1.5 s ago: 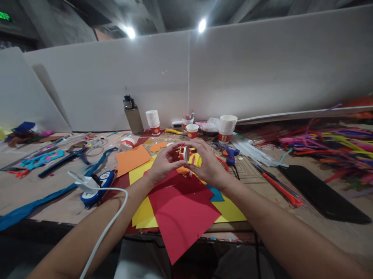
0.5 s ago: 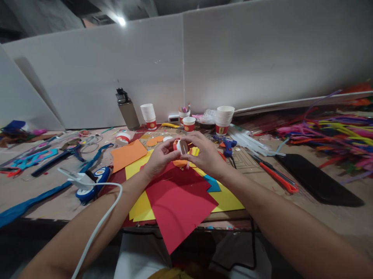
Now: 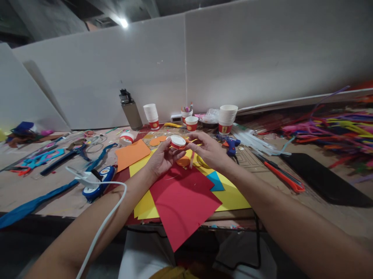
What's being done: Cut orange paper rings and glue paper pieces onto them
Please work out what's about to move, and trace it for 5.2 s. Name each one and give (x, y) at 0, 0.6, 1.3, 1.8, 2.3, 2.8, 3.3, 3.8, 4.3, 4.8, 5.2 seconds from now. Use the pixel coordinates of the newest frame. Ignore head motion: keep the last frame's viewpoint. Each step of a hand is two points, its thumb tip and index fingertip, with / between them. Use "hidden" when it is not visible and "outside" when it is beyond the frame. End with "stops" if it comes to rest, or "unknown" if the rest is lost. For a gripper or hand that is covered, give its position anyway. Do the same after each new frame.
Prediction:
cut-off red and white paper cup bottom: (178, 143) (180, 142) (170, 136) (181, 143) (173, 137) (170, 137) (180, 145) (185, 151) (174, 172) stops
left hand: (171, 138)/(177, 138) (174, 139)/(179, 136) (162, 132)/(171, 133) (182, 147)/(180, 135) (171, 135)/(173, 134) (167, 135)/(170, 136) (178, 143)/(181, 141) (175, 140)/(181, 143) (159, 132)/(161, 137) (151, 128)/(154, 132) (152, 127)/(156, 133)
right hand: (188, 144)/(186, 137) (186, 148)/(184, 136) (188, 145)/(185, 137) (186, 148)/(184, 138) (190, 144)/(190, 135) (189, 153)/(186, 148) (183, 158)/(186, 136) (181, 161)/(184, 137) (171, 182)/(171, 163) (190, 126)/(192, 121) (189, 126)/(193, 123)

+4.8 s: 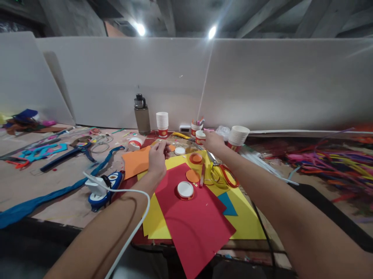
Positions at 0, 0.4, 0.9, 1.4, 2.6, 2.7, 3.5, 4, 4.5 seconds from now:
red and white paper cup: (200, 137) (200, 136) (198, 143) (192, 159) (227, 185) (228, 189) (223, 201) (229, 188) (224, 186)
bunch of teal paper strips: hidden hidden (194, 145) (187, 157) (229, 184) (228, 186) (220, 201) (215, 210) (215, 210)
left hand: (167, 140)/(169, 144) (168, 140)/(171, 145) (192, 161)/(182, 139) (196, 163)/(193, 148) (198, 171)/(199, 168) (198, 171)/(199, 169) (197, 169)/(198, 171) stops
right hand: (201, 141)/(203, 136) (199, 140)/(203, 137) (204, 153)/(200, 150) (205, 174)/(202, 161) (233, 198)/(216, 173) (233, 199)/(218, 179) (232, 208)/(215, 199) (236, 198)/(220, 175) (229, 191)/(217, 174)

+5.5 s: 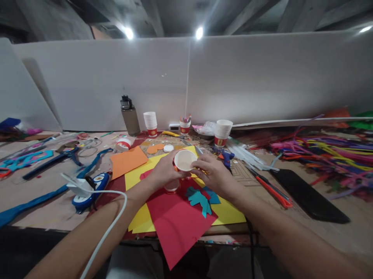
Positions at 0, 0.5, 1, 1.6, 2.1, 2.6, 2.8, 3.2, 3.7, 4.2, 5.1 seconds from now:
red and white paper cup: (184, 161) (197, 132) (191, 132) stops
left hand: (190, 175)/(185, 154) (167, 146)/(165, 144) (166, 147)/(163, 142) (170, 150)/(170, 148) (175, 157)/(176, 156) (177, 158)/(176, 159) (178, 160)/(177, 161) (169, 186)/(177, 173) (167, 189)/(175, 177) (166, 195)/(176, 178) (177, 174)/(176, 167)
right hand: (193, 169)/(190, 170) (201, 132)/(201, 134) (193, 133)/(194, 134) (189, 143)/(188, 143) (204, 200)/(198, 194) (200, 182)/(198, 181) (202, 197)/(197, 194) (199, 189)/(195, 185) (198, 189)/(194, 185) (196, 186)/(194, 182) (191, 179)/(191, 179)

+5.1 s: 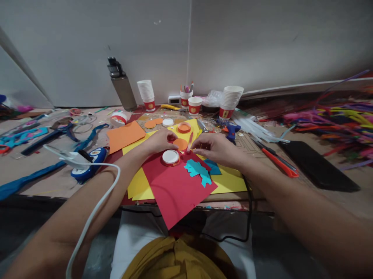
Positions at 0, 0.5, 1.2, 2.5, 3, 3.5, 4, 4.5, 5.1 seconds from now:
cut-off red and white paper cup bottom: (170, 157) (170, 157) (170, 157) (172, 146) (182, 137) (180, 141) (182, 144) stops
orange paper circle: (181, 145) (176, 133) (177, 137) (176, 132) (170, 134) (168, 126) (175, 128) stops
left hand: (178, 148)/(177, 141) (176, 133)/(168, 132) (176, 135)/(171, 135) (172, 127)/(170, 130) (169, 129)/(168, 132) (169, 123)/(168, 126) (175, 126)/(170, 126) (174, 128)/(167, 125) (174, 125)/(170, 123)
right hand: (192, 151)/(192, 151) (176, 160)/(173, 159) (175, 160)/(174, 162) (178, 152)/(178, 155) (187, 142)/(187, 145) (182, 143)/(183, 146) (197, 135)/(195, 136) (208, 178)/(197, 172) (205, 180)/(202, 181)

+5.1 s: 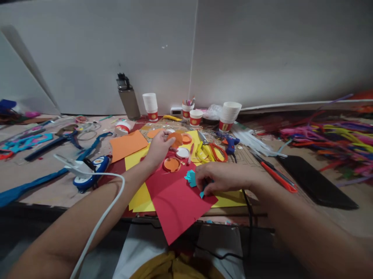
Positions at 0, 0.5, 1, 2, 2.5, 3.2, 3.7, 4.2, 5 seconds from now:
orange paper circle: (175, 140) (176, 141) (183, 145) (186, 147) (187, 145) (182, 141) (186, 144) (186, 146) (187, 148)
single teal paper strip: (202, 195) (192, 156) (194, 150) (193, 151) (196, 146) hidden hidden hidden hidden
left hand: (176, 137)/(172, 135) (178, 139)/(176, 136) (185, 142)/(184, 141) (193, 148)/(190, 147) (190, 148)/(189, 144) (185, 141)/(182, 142) (187, 145)/(184, 145) stops
right hand: (205, 193)/(202, 194) (193, 155)/(194, 157) (195, 151)/(198, 149) (196, 150)/(199, 154) (199, 147)/(202, 150) (216, 173)/(217, 174) (208, 183)/(204, 173) (205, 192)/(205, 182) (202, 191)/(199, 179)

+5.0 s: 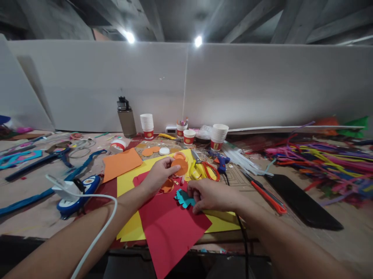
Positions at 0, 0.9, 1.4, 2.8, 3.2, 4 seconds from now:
orange paper circle: (180, 167) (181, 170) (179, 168) (179, 152) (174, 155) (177, 158)
blue hot glue gun: (222, 162) (222, 162) (222, 162) (228, 154) (230, 147) (207, 151)
left hand: (182, 166)/(179, 167) (183, 169)/(180, 166) (181, 168)/(179, 166) (181, 151)/(177, 152) (177, 155)/(175, 155) (179, 158)/(178, 159)
right hand: (195, 214)/(192, 200) (195, 198)/(195, 199) (192, 184)/(193, 183) (215, 159)/(219, 159) (225, 158)/(225, 153) (205, 161)/(205, 157)

